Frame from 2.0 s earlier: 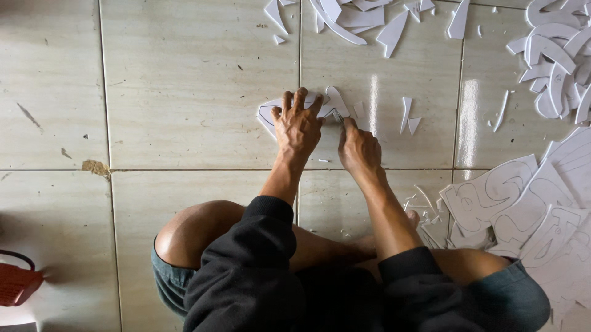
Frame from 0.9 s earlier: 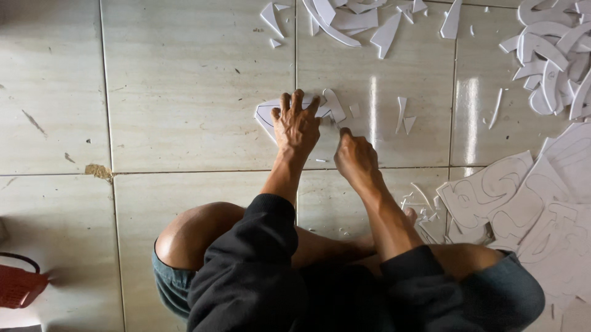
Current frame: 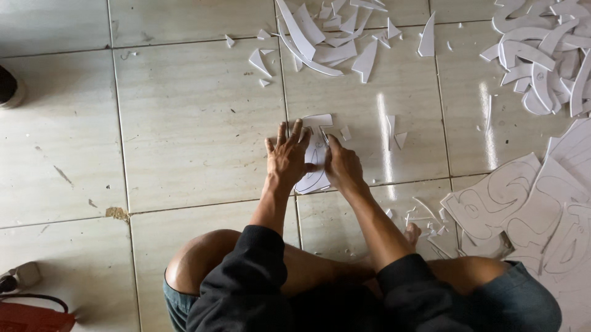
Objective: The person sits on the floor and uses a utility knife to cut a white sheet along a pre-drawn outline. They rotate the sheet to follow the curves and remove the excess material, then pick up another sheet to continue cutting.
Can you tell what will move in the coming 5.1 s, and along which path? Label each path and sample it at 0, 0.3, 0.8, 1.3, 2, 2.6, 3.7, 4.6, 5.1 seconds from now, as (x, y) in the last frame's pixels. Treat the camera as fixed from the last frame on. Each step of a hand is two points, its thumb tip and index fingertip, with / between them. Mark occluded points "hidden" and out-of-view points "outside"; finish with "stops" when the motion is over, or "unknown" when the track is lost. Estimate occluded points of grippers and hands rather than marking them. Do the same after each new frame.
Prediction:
white foam sheet with drawn outline: (314, 155) (314, 154) (314, 154) (316, 155) (317, 155) (317, 152) (319, 153) (320, 176) (336, 169)
utility knife: (326, 139) (325, 136) (323, 134) (323, 136) (327, 144) (334, 160) (331, 143) (336, 161) (355, 131)
left hand: (317, 170)/(309, 131) (315, 170)/(309, 130) (314, 170)/(308, 131) (316, 170)/(307, 132) (317, 171)/(308, 133) (317, 171)/(310, 132) (316, 171)/(311, 133) (318, 151)/(300, 132) (334, 130)/(340, 134)
right hand: (327, 150)/(323, 138) (328, 147)/(324, 137) (326, 155)/(324, 142) (327, 158)/(325, 152) (334, 160)/(331, 159) (340, 176)/(338, 171) (333, 160)/(332, 155) (327, 166)/(326, 160) (341, 142)/(344, 144)

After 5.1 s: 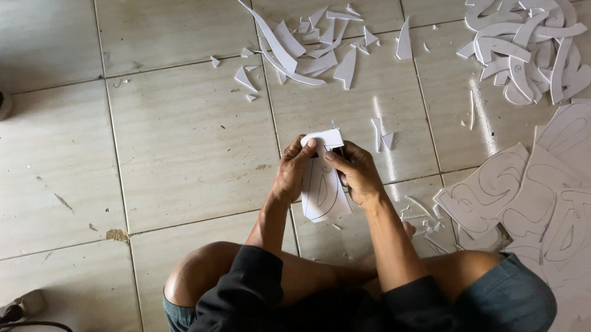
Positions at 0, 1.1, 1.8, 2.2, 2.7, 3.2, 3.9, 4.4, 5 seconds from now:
white foam sheet with drawn outline: (322, 177) (320, 167) (318, 169) (308, 173) (298, 158) (295, 154) stops
utility knife: (337, 138) (358, 130) (354, 132) (356, 133) (358, 137) (310, 148) stops
small hooked white foam offcut: hidden hidden hidden (335, 140) (338, 120) stops
left hand: (315, 140)/(322, 143) (313, 138)/(311, 127) (324, 148)/(319, 137) (310, 144)/(304, 131) (279, 141)/(262, 125) (303, 195)/(290, 145) (307, 195)/(291, 145) stops
right hand: (325, 150)/(329, 152) (350, 135)/(350, 129) (344, 137)/(343, 137) (349, 139)/(344, 141) (351, 145)/(349, 139) (316, 158)/(311, 147) (317, 153)/(312, 143) (319, 156)/(316, 152) (324, 161)/(321, 158)

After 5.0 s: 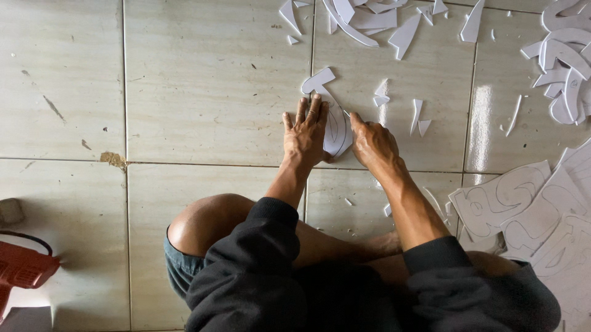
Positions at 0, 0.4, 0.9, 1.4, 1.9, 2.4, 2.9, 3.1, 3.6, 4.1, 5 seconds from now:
utility knife: (348, 113) (349, 118) (350, 122) (353, 127) (354, 116) (357, 123) (360, 130) (361, 134) (362, 134) (363, 142) (358, 153)
left hand: (331, 163)/(324, 104) (329, 162)/(323, 104) (330, 161)/(324, 104) (333, 161)/(325, 105) (331, 154)/(339, 100) (334, 153)/(339, 98) (339, 153)/(340, 98) (339, 153)/(339, 98) (342, 152)/(338, 98) (341, 151)/(338, 99) (338, 148)/(335, 101)
right hand: (357, 131)/(353, 127) (357, 136)/(354, 131) (356, 143)/(352, 133) (356, 147)/(351, 141) (364, 136)/(358, 134) (366, 145)/(361, 134) (366, 150)/(362, 137) (364, 154)/(362, 139) (367, 153)/(363, 141) (365, 161)/(363, 150) (357, 172)/(359, 162)

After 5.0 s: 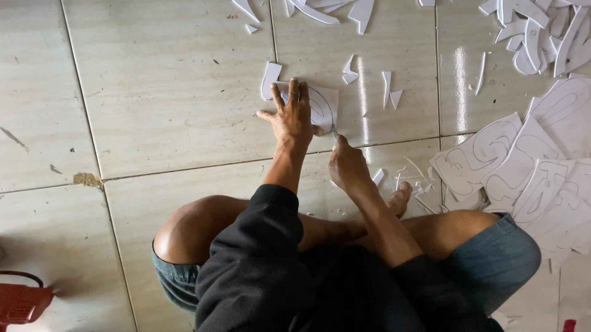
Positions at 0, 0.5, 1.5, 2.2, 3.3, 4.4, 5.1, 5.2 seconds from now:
utility knife: (335, 134) (329, 152) (328, 102) (333, 115) (336, 104) (322, 99) (328, 107) (330, 111)
right hand: (337, 153)/(337, 143) (332, 169)/(334, 154) (335, 122)/(329, 108) (340, 133)/(335, 125) (339, 118)/(335, 107) (339, 113)/(333, 115) (338, 130)/(336, 129) (338, 131)/(336, 130)

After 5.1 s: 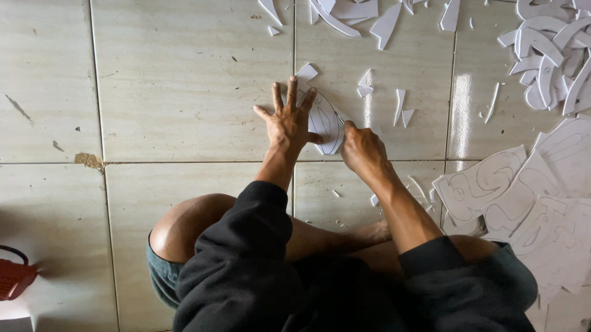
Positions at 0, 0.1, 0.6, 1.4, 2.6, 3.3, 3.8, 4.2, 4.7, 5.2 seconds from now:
white foam sheet with drawn outline: (319, 114) (319, 114) (323, 115) (330, 107) (319, 117) stops
utility knife: (342, 120) (343, 123) (368, 123) (377, 104) (335, 113) (335, 115) (336, 112) (337, 119) (342, 133) (335, 111)
three-pointed white foam offcut: hidden hidden hidden (341, 131) (401, 110) stops
left hand: (324, 146)/(314, 91) (324, 146)/(314, 91) (330, 142)/(305, 84) (325, 83)/(305, 51) (314, 155)/(318, 104) (313, 152)/(315, 104) (312, 151)/(316, 104) (311, 150)/(317, 105) (317, 152)/(319, 103) (316, 155)/(317, 104)
right hand: (349, 143)/(347, 142) (348, 144)/(346, 143) (360, 135)/(363, 126) (363, 120)/(361, 109) (339, 127)/(336, 115) (341, 133)/(336, 131) (344, 128)/(338, 129) (346, 136)/(341, 138) (347, 152)/(345, 151) (340, 128)/(335, 124)

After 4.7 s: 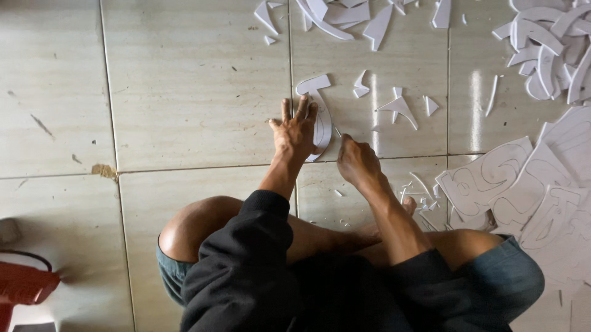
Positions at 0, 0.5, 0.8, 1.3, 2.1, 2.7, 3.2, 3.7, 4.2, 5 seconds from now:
white foam sheet with drawn outline: (318, 118) (319, 119) (318, 121) (319, 120) (299, 124) (315, 132) (319, 130) (320, 125) stops
utility knife: (340, 134) (332, 113) (331, 116) (371, 118) (383, 82) (405, 112) (345, 102) (328, 96) stops
left hand: (315, 153)/(315, 106) (316, 155)/(313, 107) (313, 154)/(313, 107) (317, 150)/(316, 104) (298, 141)/(297, 110) (296, 129)/(292, 115) (315, 157)/(314, 114) (326, 152)/(318, 111) (326, 148)/(317, 109) (324, 147)/(317, 110)
right hand: (346, 152)/(344, 150) (337, 129)/(333, 125) (337, 135)/(334, 137) (369, 132)/(370, 117) (376, 98)/(373, 87) (405, 127)/(398, 116) (346, 117)/(340, 106) (332, 108)/(330, 97) (329, 107)/(328, 95) (332, 109)/(328, 103)

